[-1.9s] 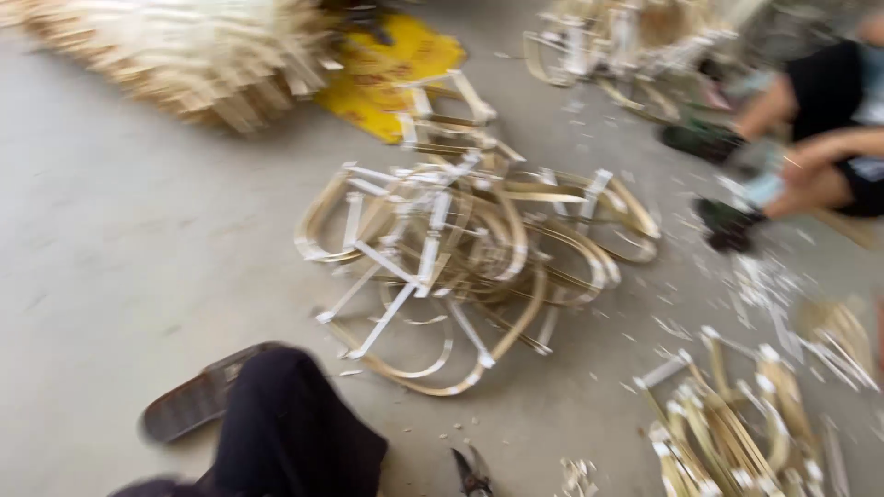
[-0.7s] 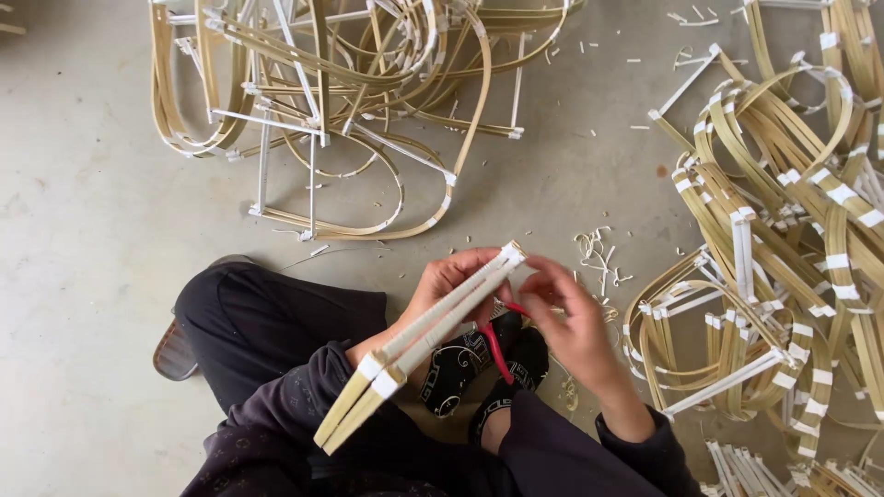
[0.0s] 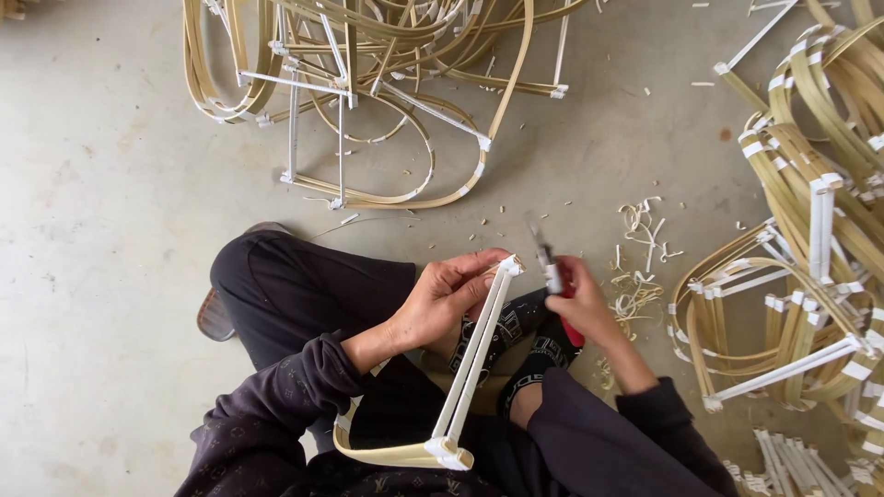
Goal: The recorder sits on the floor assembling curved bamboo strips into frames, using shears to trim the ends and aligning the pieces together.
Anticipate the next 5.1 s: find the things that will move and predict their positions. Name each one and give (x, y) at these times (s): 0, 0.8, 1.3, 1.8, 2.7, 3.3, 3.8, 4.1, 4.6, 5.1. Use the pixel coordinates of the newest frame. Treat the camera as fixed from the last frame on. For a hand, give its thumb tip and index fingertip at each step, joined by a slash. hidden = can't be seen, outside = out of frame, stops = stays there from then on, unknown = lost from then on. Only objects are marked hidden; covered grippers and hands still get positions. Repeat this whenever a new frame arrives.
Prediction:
U-shaped bamboo frame with white crossbar: (435, 384) (438, 411) (434, 387) (418, 391) (392, 362) (481, 269) (616, 208) (587, 301) (513, 294) (480, 237)
red-handled pruning shears: (552, 276) (539, 314) (510, 326) (499, 326) (477, 300) (575, 248) (548, 234) stops
left hand: (494, 280)/(516, 262) (499, 309)/(523, 288) (483, 315)/(500, 299) (471, 312)/(488, 303) (445, 292)/(462, 285) (427, 177)/(446, 137) (478, 255)/(481, 195) (488, 313)/(520, 287) (481, 301)/(493, 295) (478, 275)/(487, 274)
right hand: (546, 304)/(551, 264) (535, 327)/(547, 272) (505, 337)/(511, 319) (501, 330)/(507, 317) (477, 308)/(485, 295) (548, 246)/(569, 238) (557, 275)/(552, 239) (625, 259)/(621, 239) (607, 390)/(620, 370) outside

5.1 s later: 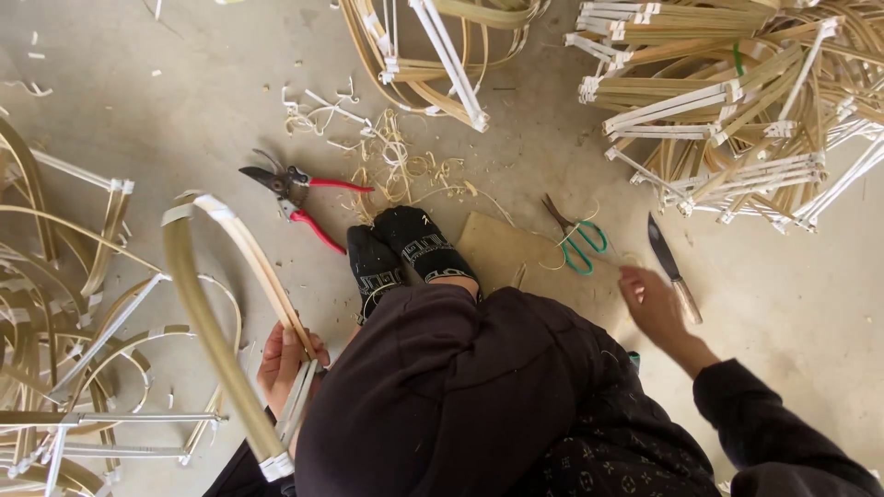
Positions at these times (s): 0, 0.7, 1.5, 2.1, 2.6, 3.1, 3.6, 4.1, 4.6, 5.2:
U-shaped bamboo frame with white crossbar: (246, 324) (235, 355) (208, 325) (296, 242) (352, 267) (333, 252) (385, 277) (338, 265) (384, 329) (377, 308)
wooden-handled knife: (673, 266) (640, 250) (378, 295) (363, 363) (350, 376) (353, 380) (333, 393) (321, 390) (343, 329) (334, 371)
left hand: (290, 332)/(298, 317) (277, 358)/(279, 336) (252, 384)/(249, 358) (223, 350)/(245, 317) (249, 349)/(275, 328) (232, 356)/(256, 335) (231, 377)/(254, 353) (226, 368)/(247, 343) (275, 410)/(291, 389) (268, 398)/(287, 375)
right hand: (620, 283)/(621, 270) (632, 251)/(647, 241) (336, 265)/(298, 250) (313, 371)/(287, 348) (316, 390)/(262, 330) (300, 386)/(254, 351) (305, 395)/(287, 378) (291, 391)/(269, 361) (314, 320)/(300, 318) (308, 367)/(292, 365)

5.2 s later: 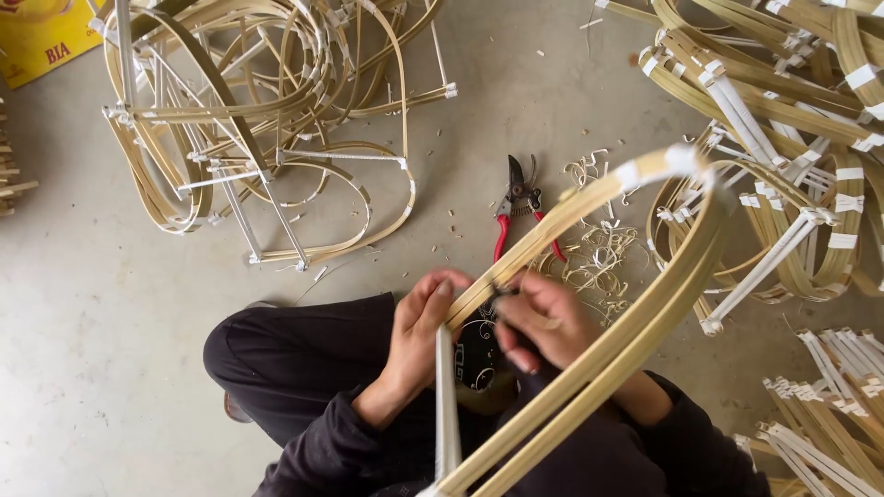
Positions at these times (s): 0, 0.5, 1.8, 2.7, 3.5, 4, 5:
U-shaped bamboo frame with white crossbar: (573, 324) (537, 340) (523, 330) (543, 344) (495, 356) (489, 364) (469, 388)
wooden-handled knife: (532, 331) (555, 326) (544, 325) (534, 320) (526, 311) (531, 315) (524, 331)
curled bamboo shaving: hidden (527, 299) (544, 265) (549, 270) (515, 287) (513, 291) (482, 332)
left hand: (443, 285)/(465, 285) (457, 295)/(476, 302) (457, 298)/(479, 287) (456, 297)/(480, 282) (432, 319)/(456, 307) (471, 297)/(494, 306) (415, 354)/(437, 365)
right hand: (506, 304)/(489, 288) (530, 286)/(528, 265) (509, 297)/(501, 277) (502, 307)/(501, 270) (499, 303)/(498, 288) (506, 308)/(501, 292) (502, 323)/(504, 303)

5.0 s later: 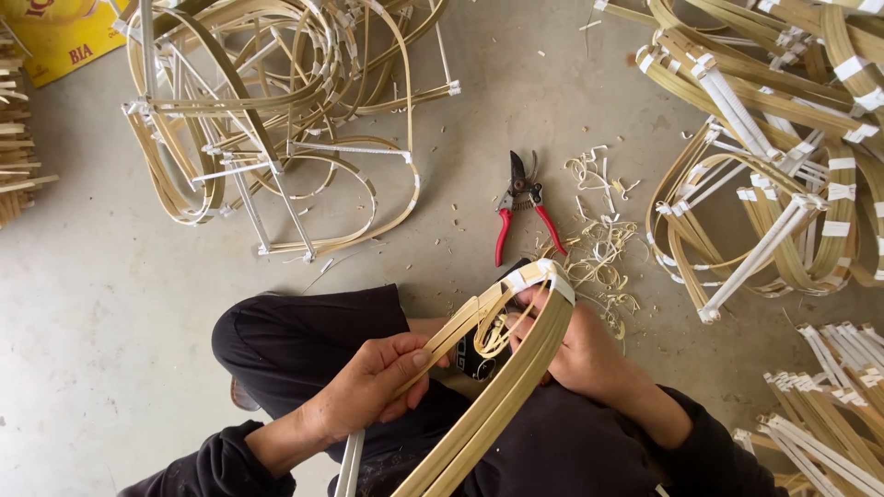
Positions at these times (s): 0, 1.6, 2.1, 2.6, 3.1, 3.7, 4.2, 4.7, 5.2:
U-shaped bamboo frame with white crossbar: (477, 387) (470, 255) (486, 250) (447, 294) (413, 306) (427, 304) (445, 310) (488, 330) (497, 280)
wooden-handled knife: (532, 331) hidden hidden hidden (486, 322) (553, 322) (595, 332) (556, 326) (537, 339)
curled bamboo shaving: (490, 331) hidden hidden hidden (427, 281) (462, 288) (601, 210) (602, 196) (602, 196)
left hand: (424, 351)/(445, 364) (451, 301)/(446, 278) (456, 296)/(468, 279) (452, 299)/(460, 288) (441, 305)/(451, 271) (451, 308)/(466, 298) (471, 313)/(480, 280) (473, 345)/(479, 305) (469, 309)/(486, 293)

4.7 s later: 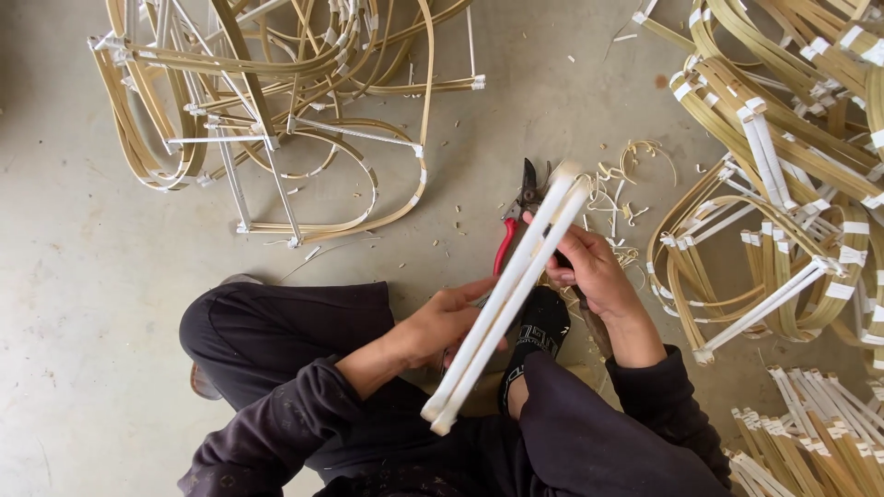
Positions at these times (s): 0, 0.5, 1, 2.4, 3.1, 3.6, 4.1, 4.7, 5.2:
U-shaped bamboo frame with white crossbar: (504, 297) (522, 244) (564, 264) (555, 252) (561, 244) (541, 264) (532, 246) (545, 251) (493, 257)
wooden-handled knife: (580, 297) (561, 309) (529, 316) (544, 293) (577, 279) (563, 300) (541, 316) (520, 311) (538, 289)
left hand: (488, 311)/(494, 270) (490, 272)/(506, 257) (475, 277)/(489, 256) (472, 274)/(487, 259) (466, 272)/(481, 256) (459, 284)/(475, 272) (467, 277)/(483, 266) (469, 275)/(488, 266) (452, 290)/(468, 279)
right hand: (554, 232)/(530, 215) (550, 234)/(513, 225) (500, 284)/(492, 252) (508, 275)/(500, 256) (540, 242)/(536, 213) (519, 248)/(516, 214) (502, 277)/(499, 273) (483, 286)/(476, 256) (504, 258)/(498, 251)

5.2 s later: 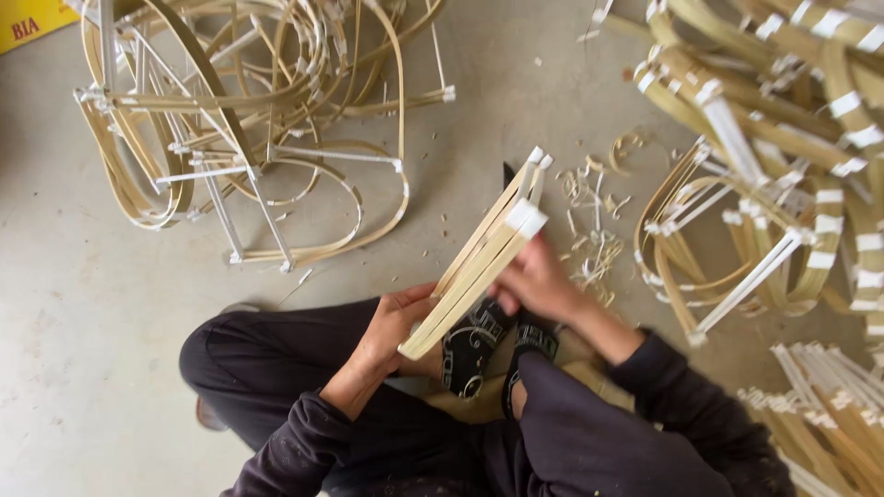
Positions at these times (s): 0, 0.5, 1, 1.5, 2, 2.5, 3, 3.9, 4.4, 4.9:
U-shaped bamboo frame with white crossbar: (477, 262) (388, 137) hidden hidden hidden hidden hidden hidden hidden hidden
U-shaped bamboo frame with white crossbar: (725, 260) (725, 260) (725, 260) (724, 282) (486, 315) (392, 310) (416, 358) (432, 390) (435, 394) (421, 404)
red-handled pruning shears: (508, 179) (508, 179) (508, 179) (508, 179) (508, 179) (516, 207) (546, 200) (548, 250) (486, 277) (491, 283)
wooden-handled knife: (525, 290) (524, 276) (562, 319) (562, 319) (562, 319) (562, 319) (562, 319) (562, 319) hidden hidden
left hand: (438, 298)/(454, 286) (330, 215)/(343, 218) (219, 170)/(168, 137) (414, 235)/(414, 194) (500, 224)/(511, 170) (436, 218)/(460, 202) (423, 249)/(448, 234) (448, 274)/(464, 265) (447, 280)/(460, 252) (450, 291)/(468, 266)
right hand: (486, 262)/(480, 256) (499, 260)/(496, 254) (729, 257)/(762, 245) (761, 270)/(767, 248) (540, 269)/(518, 263) (475, 246)/(504, 186) (540, 221)/(552, 174) (536, 270)/(537, 218) (507, 297)/(494, 242) (497, 298)/(499, 244)

